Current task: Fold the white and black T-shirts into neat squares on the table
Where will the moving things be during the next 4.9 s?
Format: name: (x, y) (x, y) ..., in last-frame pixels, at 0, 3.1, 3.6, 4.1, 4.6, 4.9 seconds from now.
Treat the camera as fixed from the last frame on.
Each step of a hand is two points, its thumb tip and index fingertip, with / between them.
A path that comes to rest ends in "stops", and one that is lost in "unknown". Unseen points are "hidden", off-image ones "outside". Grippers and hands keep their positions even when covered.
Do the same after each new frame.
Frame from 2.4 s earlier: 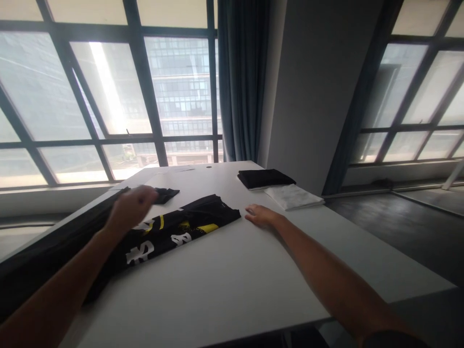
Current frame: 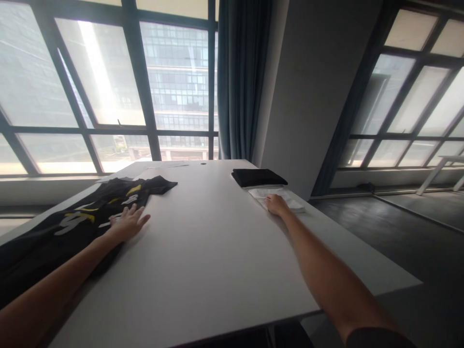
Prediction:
white T-shirt: (278, 198) (152, 231) (116, 231) (81, 231) stops
black T-shirt with red print: (259, 177) (259, 177) (259, 177) (259, 177) (259, 177) (246, 168)
left hand: (151, 212)/(145, 206) (198, 234)/(199, 226) unknown
right hand: (264, 201)/(263, 203) (235, 210)/(236, 210) (236, 214)/(235, 213) (237, 207)/(237, 207) (242, 189)/(240, 185) (241, 168)/(244, 160)

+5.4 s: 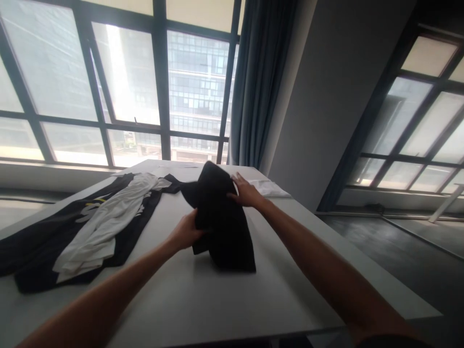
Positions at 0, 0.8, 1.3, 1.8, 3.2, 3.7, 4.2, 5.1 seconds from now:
black T-shirt with red print: (220, 217) (222, 206) (217, 220) (197, 207) hidden hidden (91, 228) (91, 228)
left hand: (212, 228)/(209, 210) (196, 214)/(190, 209) (200, 232)/(203, 220) (119, 184)/(127, 182) unknown
right hand: (225, 192)/(229, 174) (254, 204)/(251, 206) (244, 219)/(242, 207) (263, 203)/(270, 217) (258, 196)/(256, 199) (244, 210)/(246, 213) stops

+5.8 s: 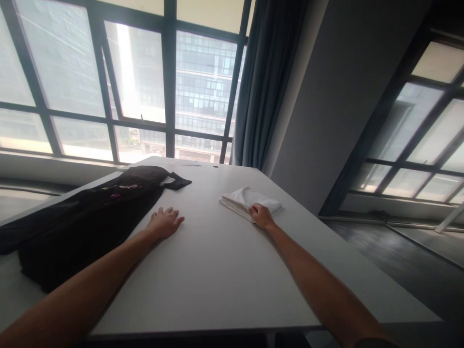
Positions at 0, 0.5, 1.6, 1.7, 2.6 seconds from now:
white T-shirt: (248, 202) (227, 223) (230, 225) (225, 240) (242, 214)
left hand: (183, 217)/(178, 211) (202, 233)/(204, 218) (210, 243)/(217, 241) (216, 249)/(218, 243) (184, 212)/(185, 214)
right hand: (248, 209)/(249, 214) (233, 224)/(236, 223) (255, 217)/(254, 201) (248, 222)/(239, 210) (282, 216)/(289, 210)

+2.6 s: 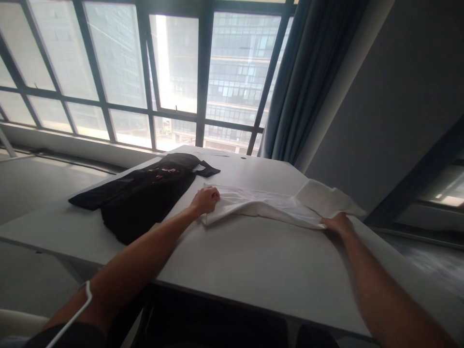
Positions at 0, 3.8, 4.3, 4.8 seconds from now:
white T-shirt: (276, 206) (157, 192) (161, 175) (250, 203)
left hand: (218, 197)/(220, 198) (179, 157)/(169, 155) (199, 149)/(198, 153) (295, 160)/(295, 167)
right hand: (321, 215)/(330, 210) (269, 223)/(266, 220) (271, 223)/(267, 220) (291, 200)/(292, 191)

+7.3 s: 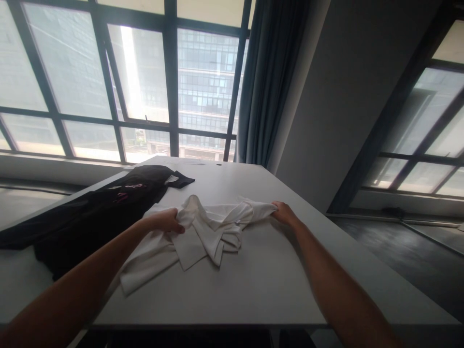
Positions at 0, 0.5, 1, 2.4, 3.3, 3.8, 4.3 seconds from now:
white T-shirt: (203, 232) (217, 213) (220, 202) (246, 192) (237, 201) stops
left hand: (185, 218)/(183, 218) (157, 195)/(155, 199) (164, 177)/(167, 173) (245, 152)/(243, 146) (174, 212)/(172, 208) (170, 208)/(161, 200) (171, 190)/(171, 193)
right hand: (270, 211)/(269, 211) (290, 204)/(292, 203) (292, 188)/(290, 188) (301, 211)/(304, 217) (287, 217)/(289, 214) (302, 210)/(302, 208) (279, 222)/(281, 223)

